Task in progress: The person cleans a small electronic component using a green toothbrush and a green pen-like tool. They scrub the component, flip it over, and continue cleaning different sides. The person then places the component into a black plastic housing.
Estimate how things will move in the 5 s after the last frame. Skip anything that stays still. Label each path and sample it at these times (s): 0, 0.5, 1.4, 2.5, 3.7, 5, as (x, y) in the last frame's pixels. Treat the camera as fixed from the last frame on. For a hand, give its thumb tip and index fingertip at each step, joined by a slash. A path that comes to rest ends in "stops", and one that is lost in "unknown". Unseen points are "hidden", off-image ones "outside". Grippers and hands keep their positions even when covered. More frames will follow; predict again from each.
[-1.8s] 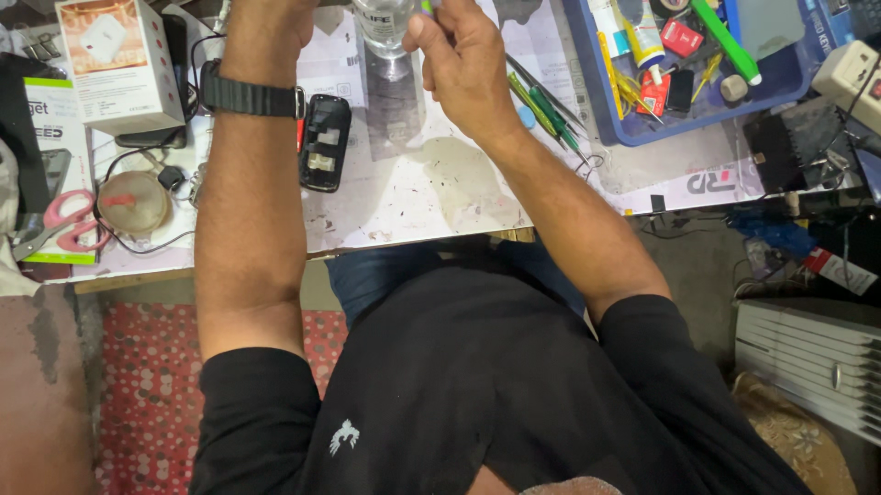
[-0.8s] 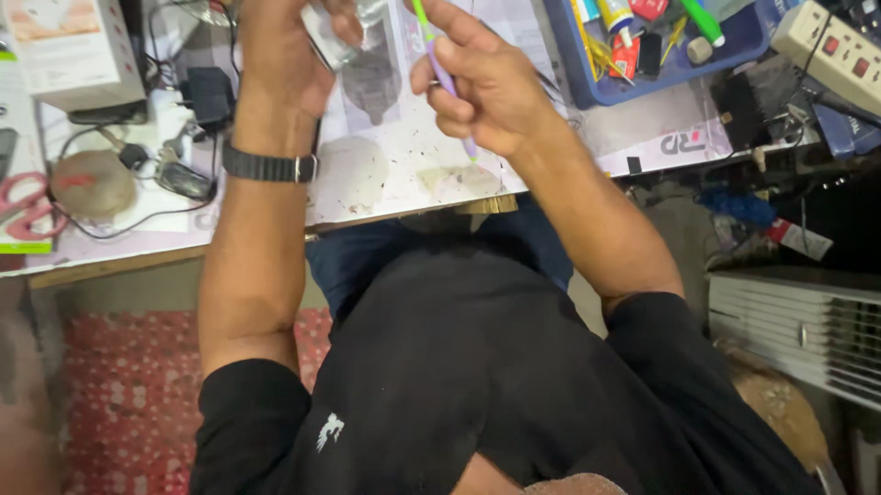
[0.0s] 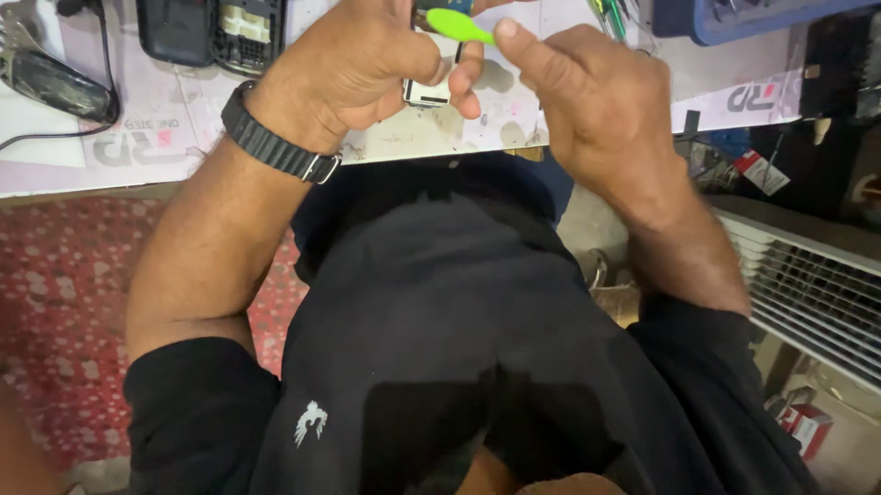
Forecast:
green and purple toothbrush: (496, 37) (499, 38) (539, 38) (496, 22) (520, 22) (550, 11)
phone circuit board: (432, 55) (437, 59) (440, 52) (438, 49) (438, 39) (433, 29)
left hand: (440, 73)/(490, 28) (449, 74)/(514, 10) (455, 55)/(487, 23) (443, 66)/(494, 24) (439, 62)/outside (439, 59)/outside
right hand: (549, 69)/(508, 38) (552, 67)/(508, 40) (554, 79)/(518, 45) (554, 54)/(509, 25) (565, 43)/(533, 11) (574, 40)/outside

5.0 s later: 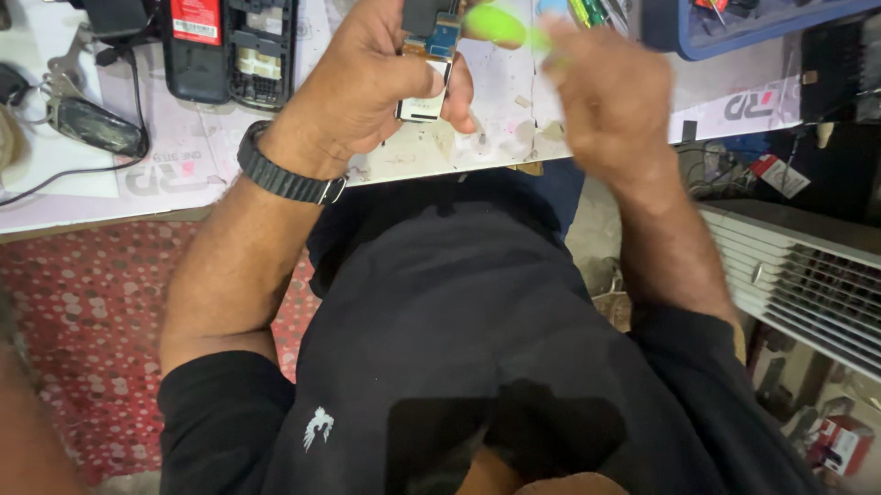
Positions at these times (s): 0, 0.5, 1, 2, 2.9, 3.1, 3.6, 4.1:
green and purple toothbrush: (534, 37) (566, 26) hidden hidden hidden hidden (618, 66) (618, 66)
phone circuit board: (428, 58) (444, 57) (463, 52) (478, 62) (477, 90) (477, 89) (471, 62) (463, 51)
left hand: (435, 84)/(487, 26) (448, 88)/(492, 49) (451, 88)/(496, 48) (468, 95)/(460, 46) (460, 86)/(443, 84) (466, 81)/(435, 82) (459, 52)/(434, 66) (450, 32)/(442, 45)
right hand: (560, 61)/(553, 25) (548, 14)/(563, 14) (507, 39)/(510, 45) (517, 60)/(521, 47) (529, 39)/(525, 49) (530, 38)/(525, 46) (476, 64)/(484, 23) (474, 34)/(483, 24)

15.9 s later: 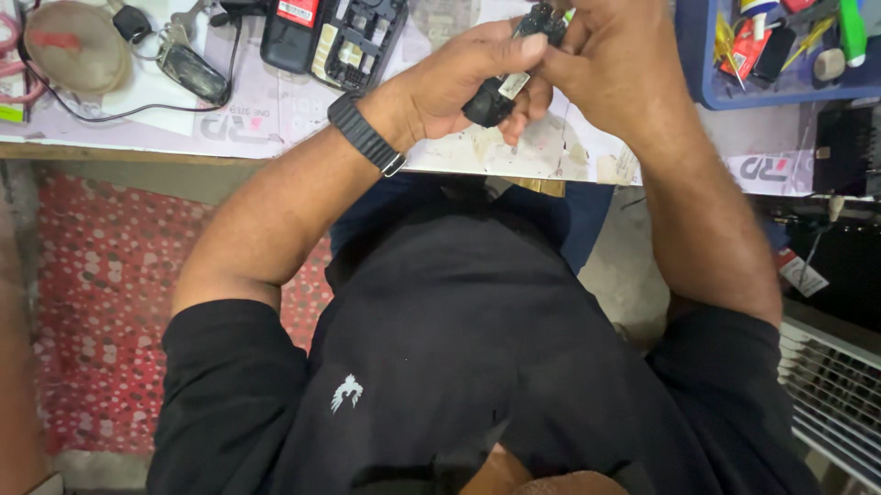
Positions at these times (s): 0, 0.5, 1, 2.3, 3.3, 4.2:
green and purple toothbrush: hidden hidden hidden (568, 81) (569, 63) (597, 38)
phone circuit board: (515, 66) (473, 92) (479, 50) (497, 66) (491, 60) (494, 57)
left hand: (536, 35)/(553, 67) (495, 46)/(493, 85) (509, 49)/(500, 47) (500, 72)/(516, 24) (503, 67)/(515, 18) (505, 56)/(518, 12)

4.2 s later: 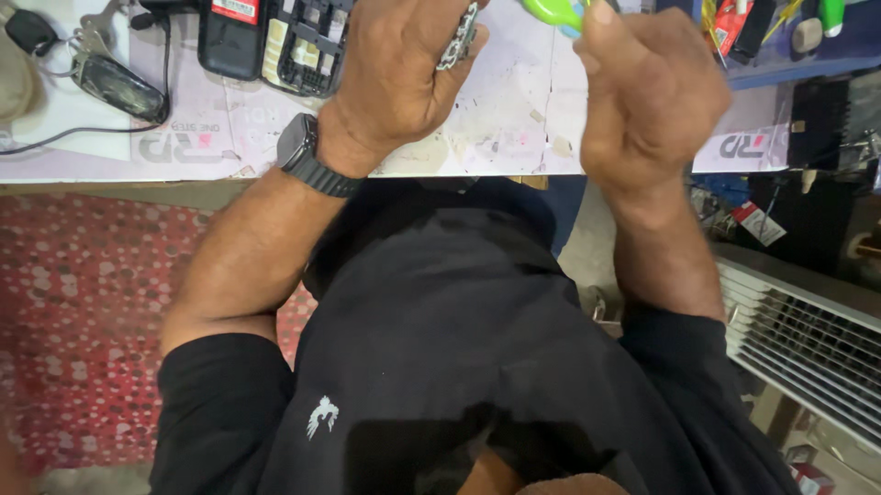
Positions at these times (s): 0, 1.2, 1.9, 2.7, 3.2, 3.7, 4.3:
green and purple toothbrush: (573, 18) (519, 29) (506, 35) (499, 44) (503, 37) (497, 37) (503, 24)
right hand: (582, 43)/(578, 19) (525, 52)/(533, 21) (518, 56)/(518, 28) (521, 56)/(521, 26) (521, 53)/(524, 22) (507, 57)/(506, 26) (514, 62)/(510, 20)

